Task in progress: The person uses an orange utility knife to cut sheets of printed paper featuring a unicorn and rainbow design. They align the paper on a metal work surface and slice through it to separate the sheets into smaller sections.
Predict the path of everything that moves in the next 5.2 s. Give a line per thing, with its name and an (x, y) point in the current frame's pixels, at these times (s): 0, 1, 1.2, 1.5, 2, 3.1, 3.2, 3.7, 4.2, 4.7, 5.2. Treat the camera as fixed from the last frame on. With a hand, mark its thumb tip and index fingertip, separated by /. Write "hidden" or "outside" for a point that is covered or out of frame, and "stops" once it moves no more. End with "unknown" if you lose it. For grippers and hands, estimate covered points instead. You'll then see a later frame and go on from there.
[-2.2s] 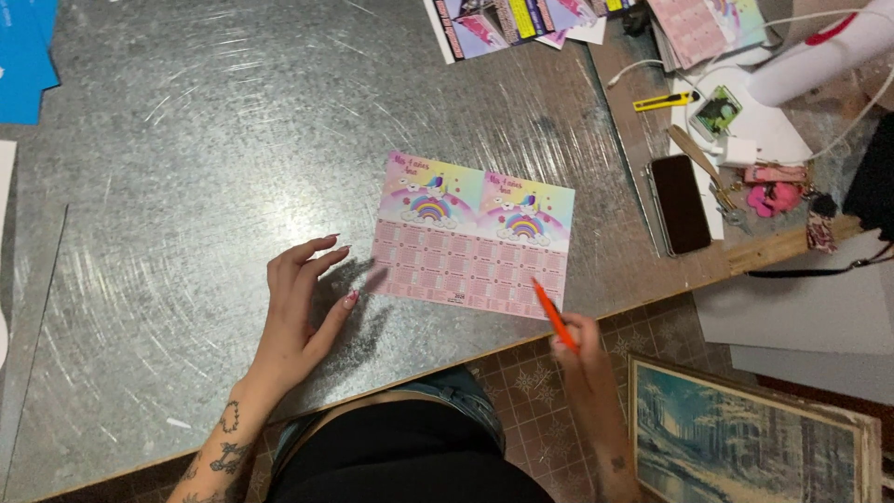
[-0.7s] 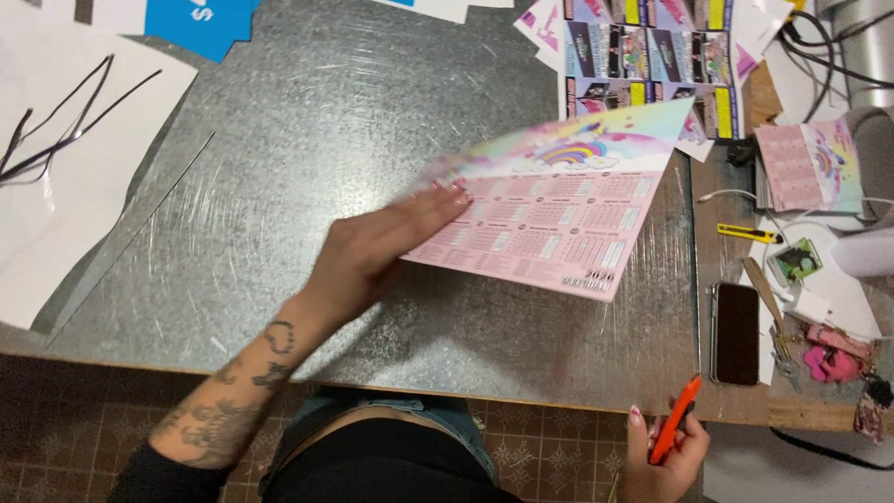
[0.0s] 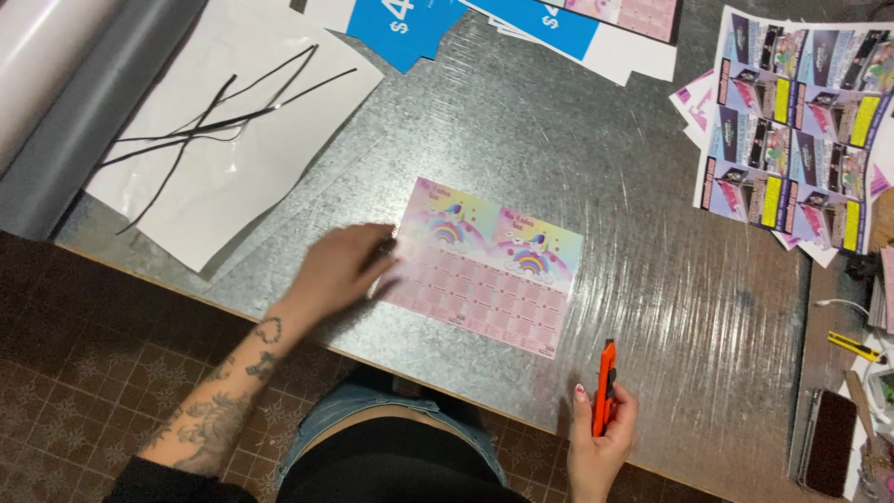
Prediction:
orange utility knife: (605, 388) (616, 379) (621, 380) (626, 389) (611, 377) (431, 416) (429, 419) stops
metal ruler: (342, 217) (315, 219) (320, 232) (281, 238) (479, 252) (474, 264) stops
left hand: (395, 268)/(396, 226) (236, 350)/(275, 279) (198, 325)/(259, 283) (180, 302)/(220, 274) (443, 338)/(475, 332) (462, 301)/(499, 211) (461, 301)/(498, 211) (460, 301)/(496, 209) (459, 300)/(496, 210) (460, 300)/(496, 211) (456, 309)/(494, 210)
right hand: (582, 392)/(605, 387) (597, 390)/(620, 386) (605, 392)/(626, 386) (611, 399)/(630, 392) (599, 387)/(618, 382) (413, 408)/(417, 363) stops

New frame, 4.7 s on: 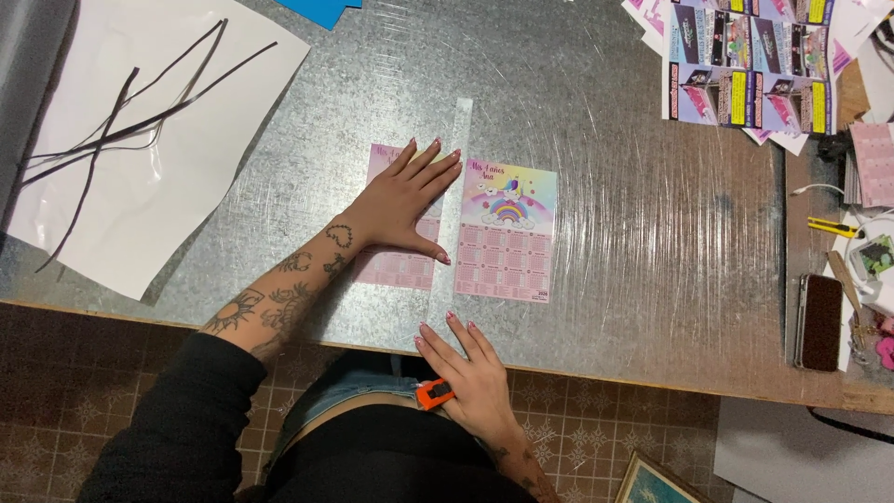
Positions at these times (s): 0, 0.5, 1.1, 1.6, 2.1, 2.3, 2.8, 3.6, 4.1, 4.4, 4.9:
orange utility knife: (434, 394) (436, 393) (436, 391) (434, 393) (444, 388) (444, 389) (443, 388) (512, 239) (484, 182) (476, 184) (471, 181)
right hand: (423, 378)/(416, 337) (420, 379)/(416, 336) (420, 380)/(416, 337) (424, 377)/(417, 337) (439, 375)/(421, 339) (445, 375)/(421, 338) (441, 376)/(420, 339) (508, 271)/(511, 264) (486, 213)/(492, 175) (477, 212)/(481, 177) (471, 209)/(475, 180)

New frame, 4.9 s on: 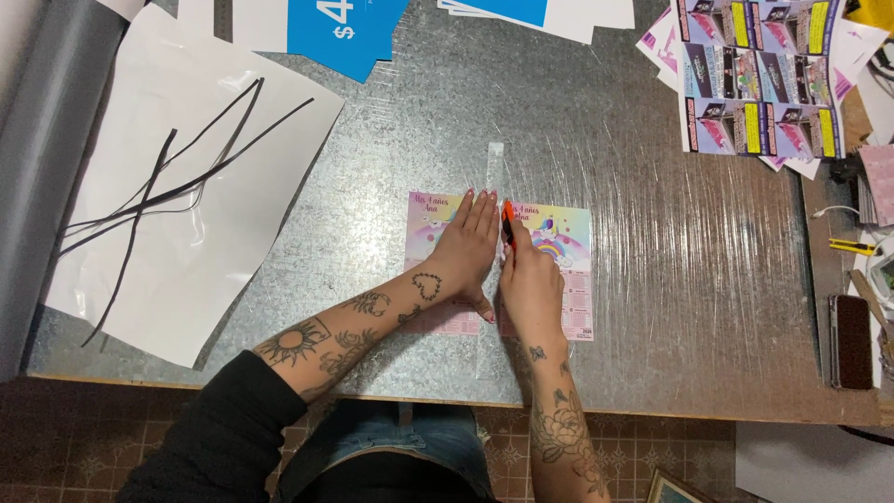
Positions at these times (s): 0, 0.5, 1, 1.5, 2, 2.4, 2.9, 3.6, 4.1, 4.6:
orange utility knife: (508, 226) (505, 262) (504, 341) (506, 382) (514, 232) (508, 226) (507, 238) (505, 335) (513, 381) (516, 228)
right hand: (511, 254)/(512, 225) (511, 295)/(511, 262) (501, 375)/(512, 334) (511, 420)/(520, 381) (518, 259)/(522, 226) (511, 256)/(512, 225) (510, 271)/(511, 238) (505, 372)/(512, 327) (528, 419)/(530, 374) (521, 254)/(524, 224)

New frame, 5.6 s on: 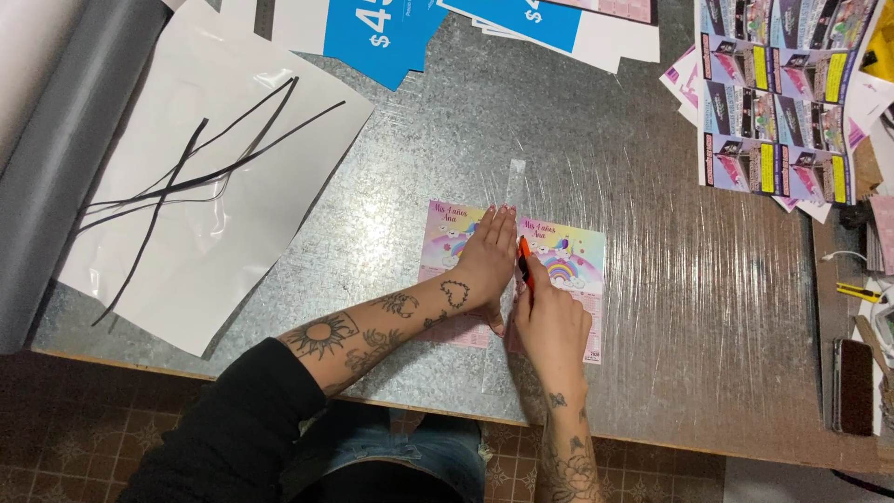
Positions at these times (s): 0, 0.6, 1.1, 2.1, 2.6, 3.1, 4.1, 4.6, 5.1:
orange utility knife: (525, 263) (516, 343) (522, 407) (531, 245) (526, 276) (516, 380) (530, 252) (530, 249) (524, 280)
left hand: (497, 332)/(514, 231) (495, 339)/(515, 228) (494, 344)/(516, 228) (507, 309)/(518, 228) (507, 270)/(515, 230) (493, 343)/(517, 229) (500, 323)/(516, 230) (523, 280)/(517, 229) (507, 273)/(514, 228)
right hand: (529, 295)/(531, 263) (518, 376)/(524, 334) (530, 444)/(532, 400) (531, 264)/(535, 239) (529, 304)/(532, 272) (518, 413)/(528, 372) (528, 278)/(538, 249) (530, 271)/(534, 244) (526, 307)/(531, 276)

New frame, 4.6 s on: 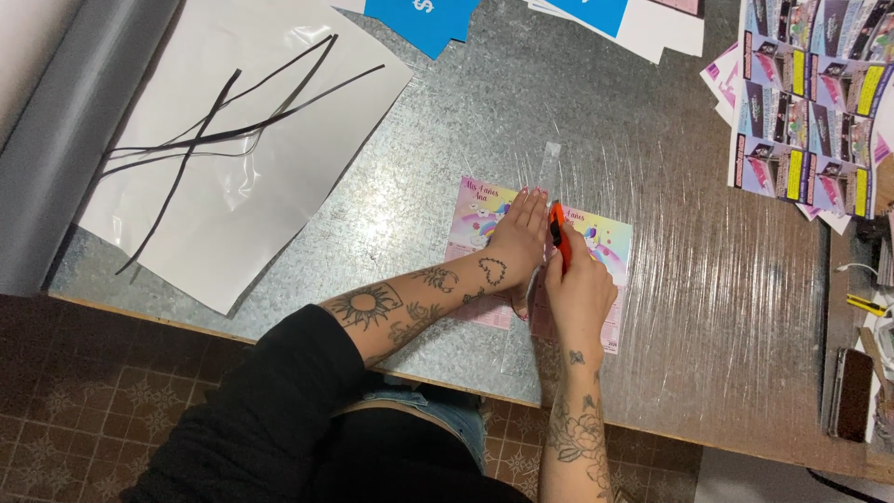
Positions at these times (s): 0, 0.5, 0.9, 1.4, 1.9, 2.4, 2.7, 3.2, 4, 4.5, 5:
orange utility knife: (560, 235) (553, 265) (543, 309) (535, 378) (529, 389) (522, 372) (523, 365) (543, 361) (681, 414) stops
metal ruler: (534, 257) (531, 258) (530, 260) (531, 258) (497, 256) (419, 215) (401, 194) (378, 204) stops
pink unicorn calendar sheet: (490, 251) (490, 251) (490, 251) (490, 251) (490, 251) (490, 251) (490, 251) (498, 250) (505, 266) (504, 310) (447, 272)
pink unicorn calendar sheet: (585, 275) (585, 275) (585, 275) (585, 275) (585, 275) (585, 275) (585, 275) (591, 279) (599, 319) (603, 342) (675, 363)
left hand: (551, 265)/(548, 213) (537, 256)/(547, 212) (512, 318)/(543, 214) (520, 314)/(548, 208) (486, 332)/(537, 232) (451, 248)/(460, 198) (423, 220)/(433, 175) (452, 251)/(472, 268) (491, 296)/(508, 250) (482, 288)/(495, 284) (422, 273)/(431, 247)
right hand: (558, 257)/(564, 230) (554, 292)/(560, 261) (544, 338)/(552, 303) (533, 407)/(544, 371) (534, 431)/(548, 389) (530, 415)/(539, 378) (531, 405)/(541, 368) (549, 401)/(561, 366) (654, 369)/(648, 333) (657, 330)/(643, 306) (733, 375)/(731, 342)

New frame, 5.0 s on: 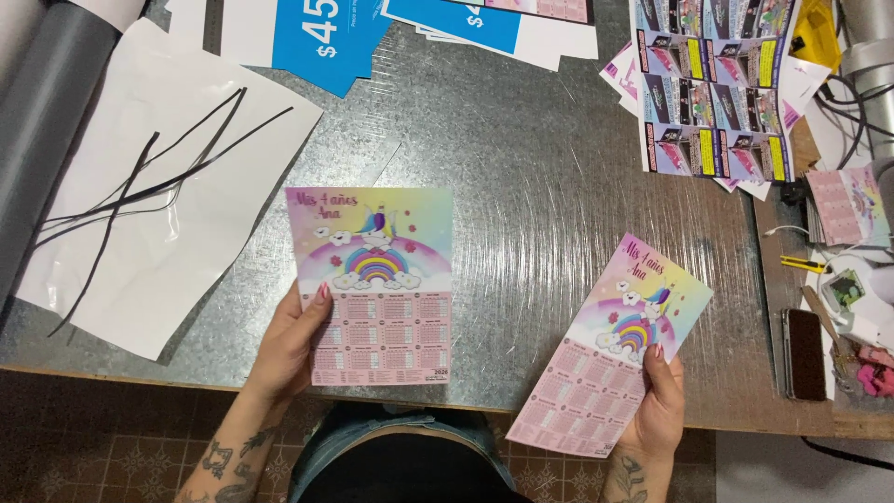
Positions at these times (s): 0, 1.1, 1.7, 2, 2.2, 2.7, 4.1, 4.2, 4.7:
pink unicorn calendar sheet: (374, 289) (552, 300) (631, 324) (643, 321) (642, 320) (666, 309) (664, 288) (668, 307) (662, 326)
pink unicorn calendar sheet: (615, 347) (761, 402) (761, 381) (697, 371) (686, 365) (699, 354) (726, 344) (733, 342) (878, 370)
left hand: (330, 292)/(344, 267) (561, 288)/(549, 258) (653, 320)/(630, 286) (674, 331)/(646, 289) (683, 344)/(648, 292) (751, 366)/(691, 292) (722, 326)/(719, 329) (723, 341)/(720, 348) (689, 316)/(693, 295)
right hand: (648, 348)/(648, 317) (777, 382)/(756, 392) (787, 351)/(774, 367) (772, 341)/(734, 317) (773, 344)/(744, 311) (800, 355)/(780, 324) (793, 360)/(786, 334) (815, 360)/(808, 330) outside

